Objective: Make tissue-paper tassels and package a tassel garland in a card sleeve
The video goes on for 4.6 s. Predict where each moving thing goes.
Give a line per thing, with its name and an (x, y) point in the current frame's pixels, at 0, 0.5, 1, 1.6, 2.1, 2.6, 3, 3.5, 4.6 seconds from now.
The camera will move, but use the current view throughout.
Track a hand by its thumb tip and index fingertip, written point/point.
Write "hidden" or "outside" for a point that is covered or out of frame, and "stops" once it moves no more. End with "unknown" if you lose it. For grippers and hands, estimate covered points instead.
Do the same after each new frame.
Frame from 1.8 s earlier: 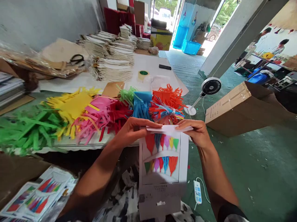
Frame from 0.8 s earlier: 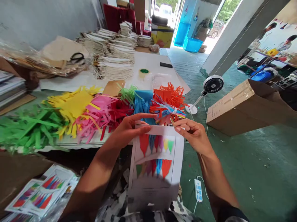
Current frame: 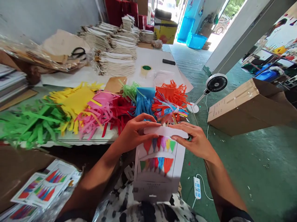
white printed card sleeve: (159, 163) (157, 164) (159, 165) (159, 166) (156, 163) (155, 164) (156, 164) (167, 110) (159, 125)
left hand: (158, 136)/(160, 126) (158, 123)/(158, 124) (157, 129)/(160, 123) (158, 132)/(161, 131) (159, 131)/(161, 129) (159, 130)/(159, 124) (151, 125)/(154, 118) unknown
right hand: (172, 138)/(168, 127) (173, 132)/(168, 125) (174, 131)/(169, 127) (173, 134)/(168, 135) (175, 128)/(170, 121) (172, 130)/(171, 125) (178, 126)/(174, 121) (203, 115)/(206, 111) (181, 124)/(196, 105)

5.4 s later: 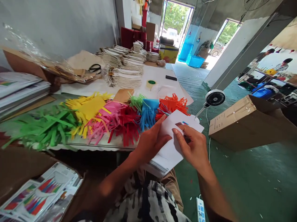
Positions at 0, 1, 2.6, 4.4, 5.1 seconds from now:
white printed card sleeve: (169, 142) (166, 136) (166, 150) (143, 126) (146, 119)
left hand: (170, 135)/(166, 117) (149, 124)/(151, 129) (143, 139)/(144, 144) (119, 121)/(123, 118) (126, 118)/(136, 115)
right hand: (174, 131)/(173, 133) (179, 135)/(190, 117) (179, 139)/(176, 133) (162, 153)/(164, 156) (166, 146)/(170, 150)

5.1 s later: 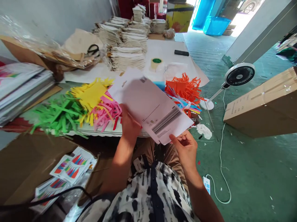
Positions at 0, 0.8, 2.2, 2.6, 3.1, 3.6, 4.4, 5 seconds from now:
white printed card sleeve: (148, 106) (150, 114) (142, 108) (150, 121) (142, 120) (169, 142) (173, 140) (167, 145)
left hand: (125, 105)/(137, 101) (138, 118)/(143, 117) (128, 118)/(138, 113) (135, 123)/(155, 120) (132, 126)/(140, 122) (151, 141)/(159, 143) (157, 132)/(158, 138) (153, 129)/(151, 124)
right hand: (171, 135)/(176, 139) (167, 141)/(169, 144) (170, 139)/(168, 131) (180, 141)/(167, 137) (170, 151)/(160, 148) (198, 134)/(181, 129) (195, 135)/(187, 135) (188, 132)/(192, 126)

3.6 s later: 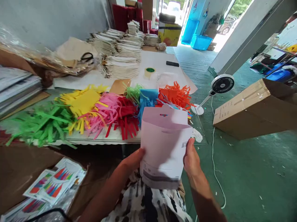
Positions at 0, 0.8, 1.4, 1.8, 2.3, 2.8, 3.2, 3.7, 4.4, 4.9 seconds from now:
white printed card sleeve: (163, 147) (167, 144) (161, 149) (163, 142) (164, 143) (163, 146) (161, 151) (160, 154) (161, 161) (162, 168)
left hand: (146, 147)/(154, 148) (152, 137)/(153, 143) (147, 134)/(145, 129) (148, 132)/(141, 132) (149, 131)/(145, 132) (150, 133)/(145, 135) (147, 132)/(143, 133) (147, 132)/(142, 130) (149, 134)/(146, 131) (152, 133)/(156, 132)
right hand: (189, 137)/(175, 133) (187, 138)/(180, 139) (181, 136)/(184, 130) (184, 138)/(184, 134) (184, 137)/(184, 136) (180, 137)/(180, 136) (181, 139)/(182, 137) (178, 141)/(178, 135) (179, 141)/(180, 145) (183, 139)/(178, 138)

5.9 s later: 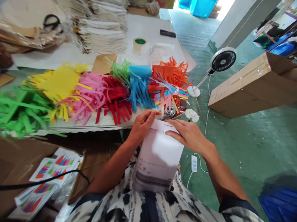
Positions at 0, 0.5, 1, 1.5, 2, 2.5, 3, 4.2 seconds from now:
white printed card sleeve: (159, 157) (156, 153) (155, 154) (155, 154) (154, 156) (153, 156) (154, 153) (139, 110)
tan sticker backing sheet: (104, 64) (104, 64) (104, 64) (104, 64) (104, 64) (104, 64) (104, 64) (99, 61)
left hand: (160, 115)/(161, 113) (159, 138)/(159, 116) (160, 140)/(160, 130) (160, 140)/(160, 131) (159, 145)/(160, 134) (158, 132)/(158, 133) (153, 124)/(149, 129) (106, 69)/(105, 68)
right hand: (167, 133)/(165, 121) (163, 130)/(160, 118) (162, 136)/(159, 119) (167, 133)/(158, 117) (164, 132)/(156, 118) (164, 133)/(156, 119) (161, 128)/(160, 125) (148, 70)/(152, 69)

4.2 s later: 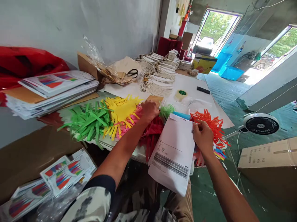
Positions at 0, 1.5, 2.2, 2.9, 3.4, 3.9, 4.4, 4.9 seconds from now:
white printed card sleeve: (173, 153) (171, 154) (171, 154) (171, 154) (171, 154) (171, 154) (168, 155) (173, 159)
tan sticker backing sheet: (154, 101) (215, 173) (211, 188) (198, 198) (189, 174) (153, 114) (148, 115) (148, 115)
left hand: (156, 108)/(156, 107) (223, 163)/(213, 140) (224, 175)/(216, 172) (210, 184)/(206, 175) (189, 156)/(190, 158) (140, 106)/(140, 106) (175, 126)/(168, 120) (176, 127)/(174, 125)
right hand: (194, 122)/(195, 120) (247, 190)/(242, 173) (231, 178)/(229, 167) (209, 174)/(208, 171) (188, 157)/(185, 153) (190, 143)/(189, 141) (183, 128)/(183, 117) (189, 133)/(194, 122)

